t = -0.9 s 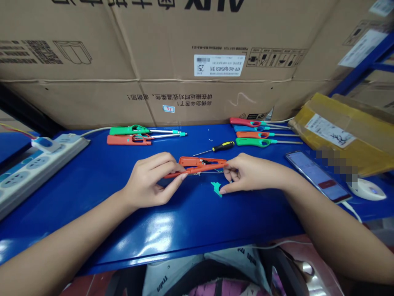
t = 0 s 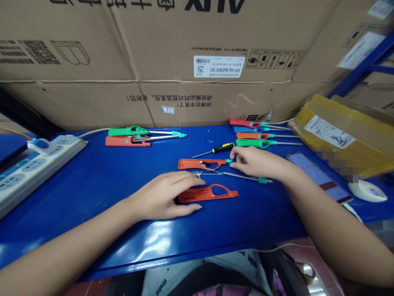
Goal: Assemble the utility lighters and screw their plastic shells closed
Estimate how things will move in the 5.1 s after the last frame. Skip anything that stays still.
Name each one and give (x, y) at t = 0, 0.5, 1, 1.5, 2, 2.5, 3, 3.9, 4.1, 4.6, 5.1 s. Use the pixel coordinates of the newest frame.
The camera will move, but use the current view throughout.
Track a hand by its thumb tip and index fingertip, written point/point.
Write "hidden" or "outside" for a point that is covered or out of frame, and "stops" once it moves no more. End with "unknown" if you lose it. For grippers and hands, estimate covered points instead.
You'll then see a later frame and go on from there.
orange lighter shell half: (207, 194) (208, 194) (208, 194) (208, 194) (208, 194) (204, 190) (202, 190) (205, 192) (206, 190) (207, 189) (205, 184)
lighter mechanism with fuel tank, wires and metal tube: (222, 173) (220, 173) (216, 171) (215, 170) (218, 184) (204, 187) (201, 190) (205, 192) (213, 186) (222, 181) (225, 178)
left hand: (199, 206)/(205, 186) (192, 178)/(193, 170) (191, 178)/(194, 174) (190, 176)/(194, 172) (196, 201)/(202, 190) (198, 191)/(201, 183) (196, 200)/(203, 178) (194, 191)/(202, 187) (192, 188)/(203, 183) (196, 198)/(203, 194) (193, 192)/(198, 189)
right hand: (233, 164)/(232, 160) (221, 164)/(222, 163) (218, 172)/(221, 174) (218, 172)/(221, 175) (227, 185)/(229, 186) (207, 192)/(206, 190) (206, 191)/(206, 192) (203, 198)/(204, 191) (213, 174)/(210, 176) (223, 175)/(223, 178) (235, 176)/(231, 180)

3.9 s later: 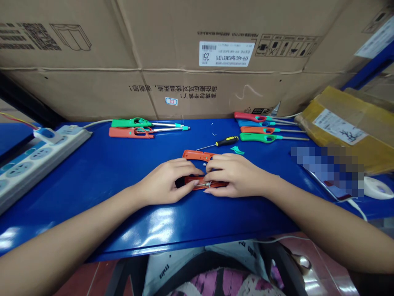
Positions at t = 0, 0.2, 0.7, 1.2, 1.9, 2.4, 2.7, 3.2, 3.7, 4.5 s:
orange lighter shell half: (208, 184) (209, 182) (210, 181) (208, 177) (203, 172) (203, 173) (203, 172) (203, 172) (203, 175) (205, 180)
lighter mechanism with fuel tank, wires and metal tube: (207, 184) (216, 179) (224, 174) (227, 172) (227, 171) (227, 172) (226, 171) (225, 172) (222, 173) (212, 178)
left hand: (197, 183)/(205, 179) (195, 180)/(206, 176) (199, 190)/(206, 186) (196, 184)/(201, 182) (191, 180)/(196, 177) (190, 179)/(196, 176) (191, 179)/(196, 177) (193, 179)/(198, 175) (192, 178)/(198, 176) (196, 182)/(204, 182)
right hand: (206, 190)/(206, 184) (216, 167)/(213, 169) (226, 169)/(226, 171) (238, 170)/(234, 173) (240, 172)/(235, 174) (237, 172)/(228, 178) (241, 170)/(238, 178) (230, 169)/(229, 172) (226, 172)/(230, 175) (212, 168)/(212, 168)

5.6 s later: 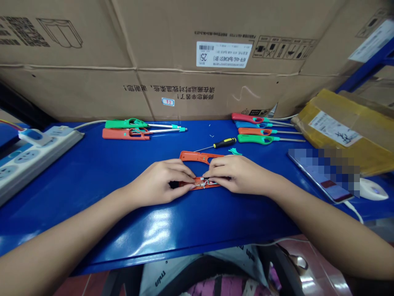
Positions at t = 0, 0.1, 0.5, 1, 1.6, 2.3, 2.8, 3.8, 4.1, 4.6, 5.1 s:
teal plastic trigger: (234, 151) (234, 151) (234, 151) (234, 151) (234, 151) (234, 151) (234, 151) (238, 154) (229, 153) (206, 174) (207, 180)
lighter mechanism with fuel tank, wires and metal tube: (211, 183) (211, 183) (211, 183) (211, 182) (213, 184) (227, 182) (229, 182) (228, 182) (228, 182) (206, 186) (210, 185)
left hand: (194, 187)/(201, 185) (194, 187)/(202, 185) (194, 187)/(202, 185) (195, 187)/(201, 185) (194, 188)/(202, 186) (192, 186)/(200, 185) (196, 195)/(214, 184) (195, 191)/(211, 185) (194, 181)/(202, 172) (201, 177)/(205, 177) (200, 178)/(203, 181)
right hand: (213, 179)/(203, 181) (213, 180)/(203, 182) (213, 179)/(203, 181) (212, 180)/(205, 181) (213, 180)/(204, 183) (220, 163)/(221, 166) (238, 156)/(240, 151) (238, 157)/(239, 154) (230, 159)/(227, 153) (204, 184)/(206, 175) (212, 181)/(207, 178)

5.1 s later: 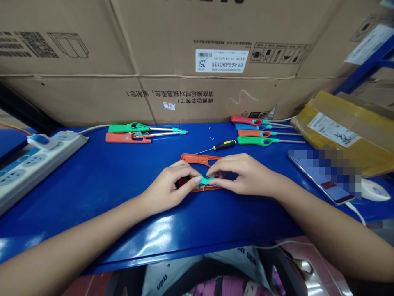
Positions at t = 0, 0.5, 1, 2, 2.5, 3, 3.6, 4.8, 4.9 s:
teal plastic trigger: (206, 181) (217, 179) (214, 181) (210, 178) (210, 178) (209, 180) (208, 183) stops
lighter mechanism with fuel tank, wires and metal tube: (211, 187) (222, 184) (219, 186) (218, 183) (218, 181) (223, 180) (218, 183) (211, 187) (219, 182)
left hand: (200, 180)/(203, 183) (199, 192)/(207, 182) (199, 190)/(207, 184) (198, 189)/(204, 186) (197, 189)/(204, 183) (197, 189)/(205, 176) (193, 190)/(209, 175) (198, 187)/(210, 177) (197, 188)/(210, 178)
right hand: (212, 183)/(207, 180) (228, 180)/(226, 186) (226, 180)/(226, 186) (220, 179)/(223, 183) (218, 177)/(220, 181) (221, 183)/(218, 185) (215, 187)/(215, 181) (215, 186)/(218, 188) (214, 188)/(217, 183)

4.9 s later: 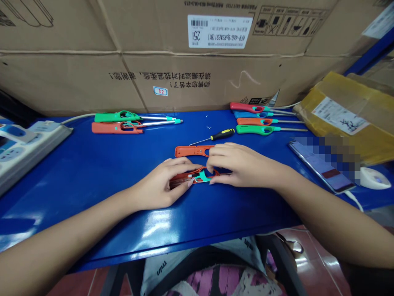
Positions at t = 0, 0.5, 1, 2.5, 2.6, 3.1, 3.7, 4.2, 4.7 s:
orange lighter shell half: (196, 177) (196, 177) (194, 171) (191, 171) stops
teal plastic trigger: (203, 177) (203, 177) (198, 174) (194, 169) stops
lighter mechanism with fuel tank, wires and metal tube: (216, 174) (218, 174) (214, 173) (201, 169) (202, 169) (210, 164) (212, 169) (215, 174) (215, 179)
left hand: (192, 180)/(206, 170) (191, 182)/(207, 170) (196, 176)/(199, 171) (191, 167)/(196, 167) (191, 167)/(195, 167) (189, 165)/(194, 157) (191, 169)/(198, 160) (190, 165)/(196, 157) (191, 166)/(196, 157)
right hand: (210, 181)/(213, 176) (210, 181)/(212, 174) (204, 180)/(206, 171) (203, 170)/(200, 173) (203, 170)/(201, 172) (209, 169)/(208, 161) (214, 170)/(227, 172) (216, 181)/(229, 175) (219, 184)/(225, 180)

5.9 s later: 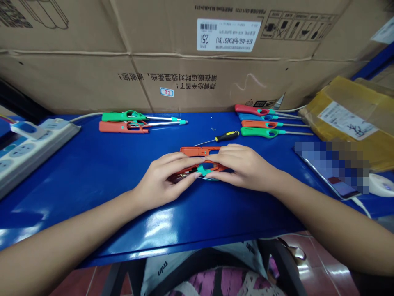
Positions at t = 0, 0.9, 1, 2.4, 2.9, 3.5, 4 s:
orange lighter shell half: (196, 169) (196, 168) (197, 169) (208, 170) (212, 169) (211, 170) hidden
lighter mechanism with fuel tank, wires and metal tube: (212, 179) (212, 180) (212, 179) (218, 174) (224, 172) (224, 170) (221, 170)
left hand: (198, 175)/(208, 161) (199, 173)/(206, 162) (197, 172)/(204, 161) (195, 189)/(216, 169) (195, 191)/(216, 170) (195, 193)/(216, 171) unknown
right hand: (209, 177)/(206, 163) (206, 177)/(210, 171) (207, 177)/(210, 171) (211, 169)/(208, 165) (233, 173)/(231, 175) (230, 168)/(227, 177) (226, 170)/(220, 172)

